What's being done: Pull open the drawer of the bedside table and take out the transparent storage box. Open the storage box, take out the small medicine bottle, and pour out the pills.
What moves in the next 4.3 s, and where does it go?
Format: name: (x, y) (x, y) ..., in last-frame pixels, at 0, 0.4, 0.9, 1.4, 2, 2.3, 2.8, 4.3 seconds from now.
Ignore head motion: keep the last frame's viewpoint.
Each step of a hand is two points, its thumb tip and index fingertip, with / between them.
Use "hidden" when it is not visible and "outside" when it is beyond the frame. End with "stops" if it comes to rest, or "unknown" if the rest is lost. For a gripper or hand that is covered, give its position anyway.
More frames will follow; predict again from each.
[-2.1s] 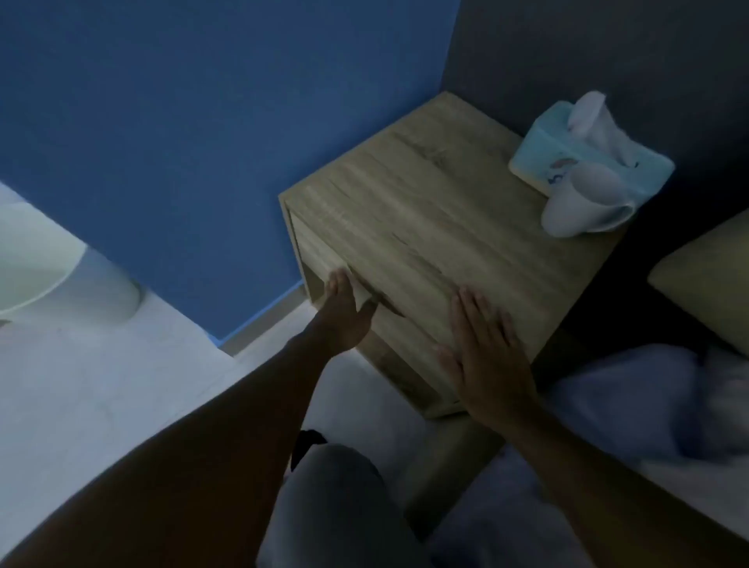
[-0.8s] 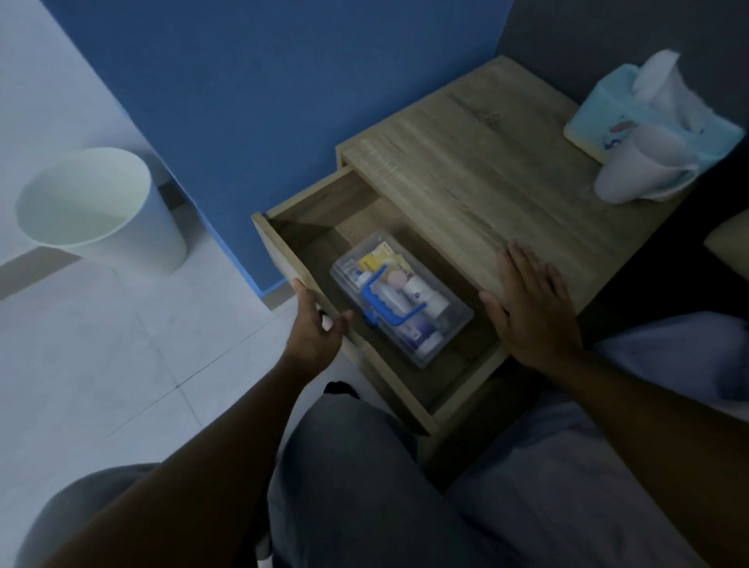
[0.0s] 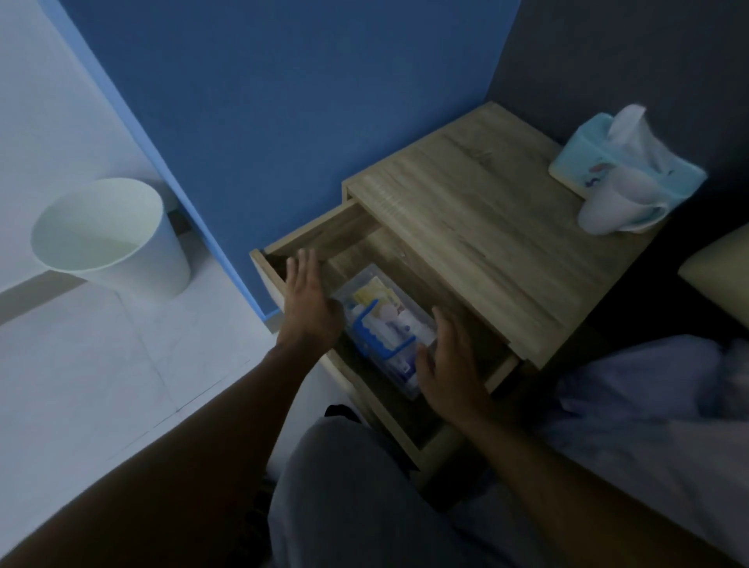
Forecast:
clear storage box with blue handle: (384, 328) (388, 321) (392, 301) (436, 204) (443, 173) (441, 173) (436, 168) (438, 180)
left hand: (336, 302)/(311, 247) (362, 291)/(345, 291) (349, 254)/(342, 274) (372, 151)/(358, 165) (385, 128)/(379, 154) (401, 147)/(363, 139) (420, 170)/(409, 184) (391, 206)/(400, 154)
right hand: (417, 344)/(435, 304) (420, 334)/(448, 326) (429, 316)/(461, 300) (487, 216)/(514, 201) (496, 178)/(517, 161) (499, 172)/(528, 142) (460, 209)/(490, 154) (525, 156)/(560, 133)

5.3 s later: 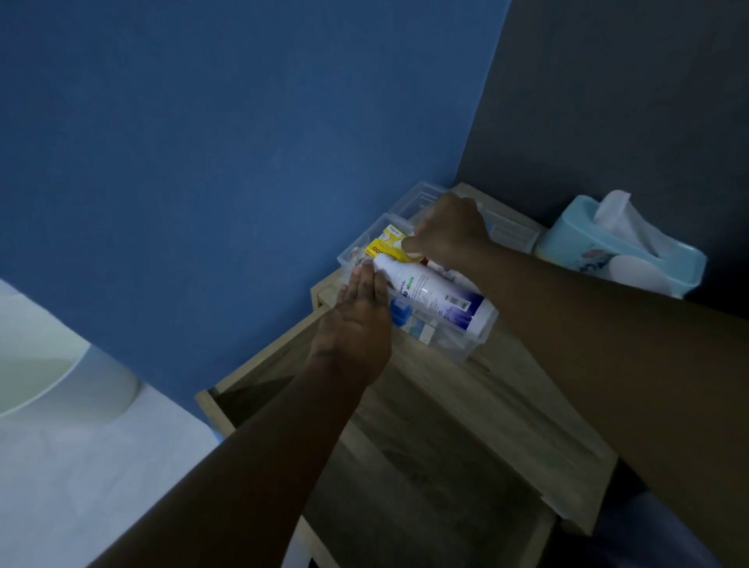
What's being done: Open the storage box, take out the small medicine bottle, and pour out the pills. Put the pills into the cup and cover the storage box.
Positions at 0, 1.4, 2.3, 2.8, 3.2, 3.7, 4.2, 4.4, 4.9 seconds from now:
small clear medicine jar: hidden (596, 359) (568, 368) (551, 373) (526, 372) stops
round pink cap: hidden (612, 349) (650, 317) (611, 382) (573, 409) stops
white mug: (637, 276) (637, 276) (637, 276) (637, 276) (637, 276) (637, 276) (637, 276) (620, 292) (617, 293)
left hand: (374, 317)/(375, 260) (588, 351)/(614, 350) (559, 367)/(571, 350) (585, 397)/(560, 359) (539, 380)/(533, 351) (533, 399)/(519, 349) (512, 432)/(495, 377) stops
right hand: (402, 244)/(424, 233) (634, 383)/(614, 319) (669, 338)/(640, 284) (613, 395)/(630, 401) (568, 417)/(574, 393) (567, 431)/(582, 384) (653, 333)/(653, 307) (622, 307)/(667, 254) (607, 322)/(641, 261)

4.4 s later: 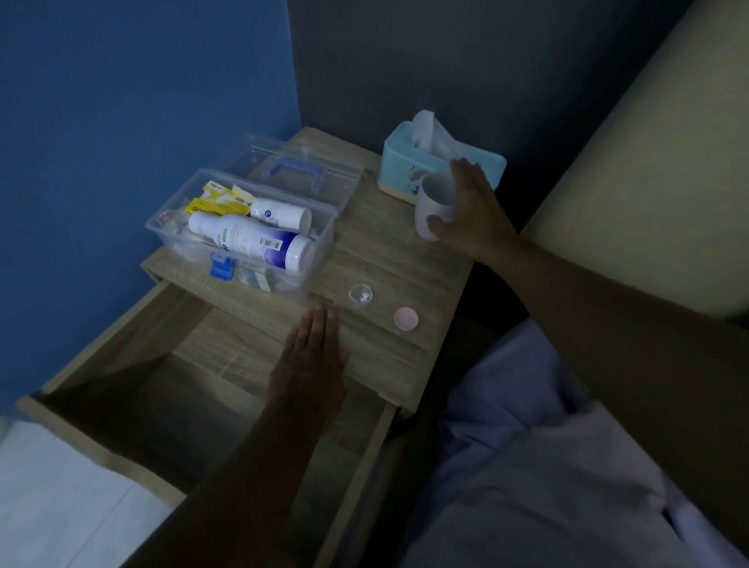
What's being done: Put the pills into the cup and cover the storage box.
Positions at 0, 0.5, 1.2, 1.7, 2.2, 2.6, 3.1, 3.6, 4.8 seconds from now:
white mug: (437, 205) (434, 206) (404, 248) (400, 247) (409, 248) stops
left hand: (347, 349)/(331, 305) (345, 347)/(331, 303) (346, 352)/(331, 304) (344, 352)/(331, 304) (184, 301)/(162, 254) (181, 286)/(162, 218) (167, 277)/(128, 210) (181, 270)/(170, 195) (210, 246)/(177, 194)
right hand: (430, 217)/(459, 161) (426, 233)/(446, 172) (391, 277)/(408, 214) (373, 274)/(413, 201) (313, 207)/(326, 183) (322, 168)/(337, 181) (276, 186)/(306, 173) (278, 265)/(271, 235) (279, 267)/(274, 233)

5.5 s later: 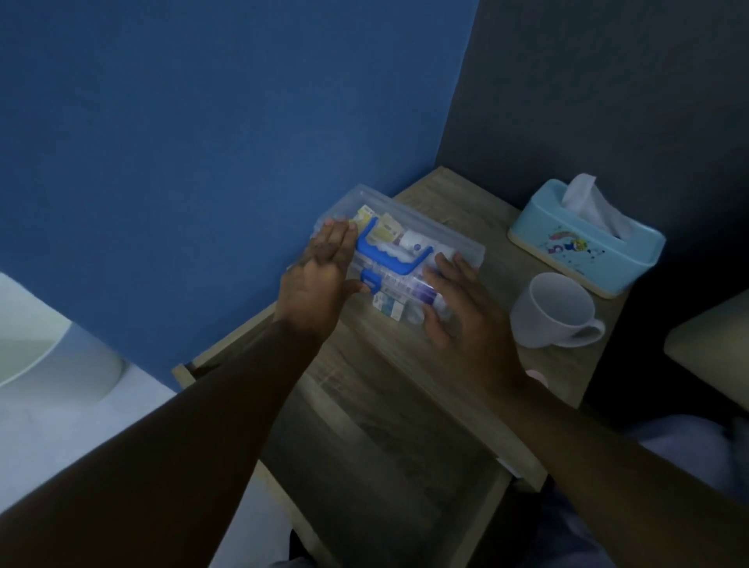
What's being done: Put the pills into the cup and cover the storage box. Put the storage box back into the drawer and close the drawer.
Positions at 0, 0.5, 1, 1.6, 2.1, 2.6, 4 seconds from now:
wooden drawer: (357, 443) (357, 443) (357, 443) (357, 443) (357, 443) (357, 443) (377, 399)
clear storage box with blue handle: (398, 254) (398, 256) (383, 291) (348, 432) (352, 424) (344, 434) hidden
left hand: (365, 279)/(350, 219) (336, 221)/(319, 223) (314, 240)/(303, 262) (281, 376)/(274, 387) (305, 393)/(295, 381) (296, 432)/(281, 370) (380, 383)/(344, 357)
right hand: (430, 306)/(431, 272) (453, 250)/(480, 246) (447, 288)/(473, 274) (402, 456)/(436, 419) (396, 449)/(421, 422) (404, 449)/(399, 425) (467, 426)/(459, 388)

